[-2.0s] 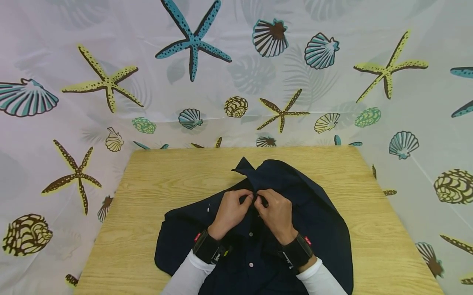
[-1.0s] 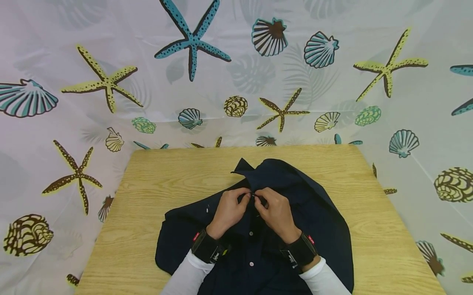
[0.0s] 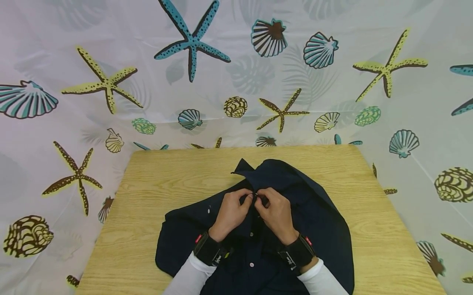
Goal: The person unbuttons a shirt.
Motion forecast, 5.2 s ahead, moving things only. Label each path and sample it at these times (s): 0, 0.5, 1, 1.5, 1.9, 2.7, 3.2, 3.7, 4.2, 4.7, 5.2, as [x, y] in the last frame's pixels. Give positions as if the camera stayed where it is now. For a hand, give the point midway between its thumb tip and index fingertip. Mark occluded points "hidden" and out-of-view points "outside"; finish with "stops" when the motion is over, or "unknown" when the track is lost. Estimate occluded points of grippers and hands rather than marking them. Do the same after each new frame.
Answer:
navy button-up shirt: [254, 238] [254, 238] [254, 238] [254, 239] [254, 238] [255, 238] [255, 238] [255, 237] [255, 227] [254, 229] [254, 230]
left hand: [254, 192] [254, 194] [256, 199] [254, 194] [255, 196] [254, 196] [253, 195] [252, 190] [241, 163] [233, 164] [254, 181]
right hand: [257, 194] [257, 193] [260, 201] [258, 196] [258, 196] [258, 199] [256, 197] [258, 191] [266, 158] [266, 159] [259, 163]

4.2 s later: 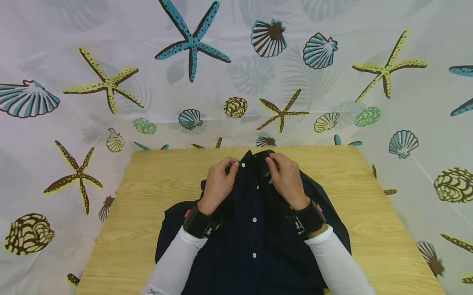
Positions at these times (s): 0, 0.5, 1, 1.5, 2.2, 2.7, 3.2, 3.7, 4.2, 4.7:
left hand: [241, 162] [233, 163] [254, 181] [253, 187] [249, 171] [248, 166] [248, 176] [246, 178] [247, 184] [249, 187]
right hand: [266, 158] [266, 159] [259, 163] [258, 164] [253, 169] [255, 163] [252, 174] [251, 178] [251, 186] [252, 188]

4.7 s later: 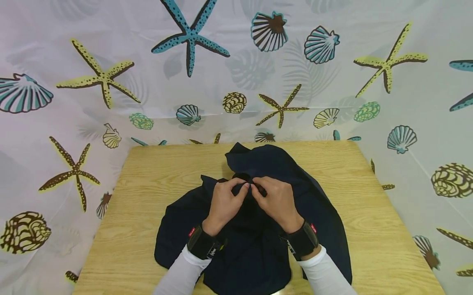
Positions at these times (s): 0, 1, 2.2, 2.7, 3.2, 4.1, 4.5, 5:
left hand: [250, 182] [252, 186] [251, 186] [251, 186] [251, 186] [239, 185] [226, 188] [234, 180]
right hand: [253, 182] [256, 186] [255, 185] [255, 184] [254, 185] [266, 181] [274, 178] [274, 171]

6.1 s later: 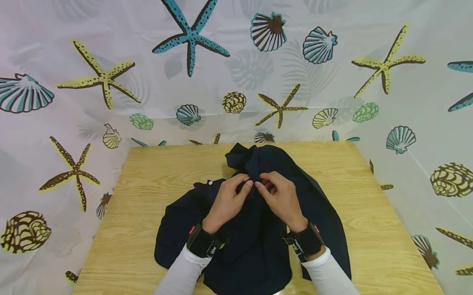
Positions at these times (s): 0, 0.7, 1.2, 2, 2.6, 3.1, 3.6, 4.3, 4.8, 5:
left hand: [254, 181] [249, 186] [252, 188] [252, 189] [250, 189] [251, 189] [251, 190] [231, 197] [228, 211] [228, 209]
right hand: [258, 179] [254, 186] [255, 188] [258, 190] [253, 190] [256, 189] [258, 189] [280, 192] [285, 200] [282, 198]

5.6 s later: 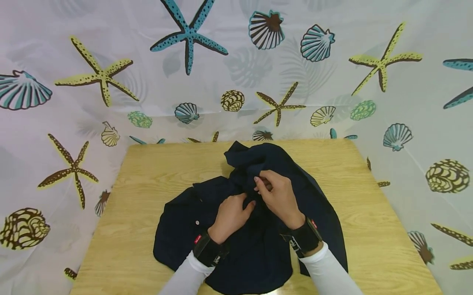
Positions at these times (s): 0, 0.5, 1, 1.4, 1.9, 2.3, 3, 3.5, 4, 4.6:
left hand: [253, 199] [251, 190] [250, 189] [251, 189] [252, 191] [249, 188] [250, 190] [249, 190] [249, 189] [235, 191]
right hand: [256, 178] [253, 185] [254, 190] [254, 188] [257, 191] [257, 192] [256, 195] [254, 193] [256, 193] [271, 190]

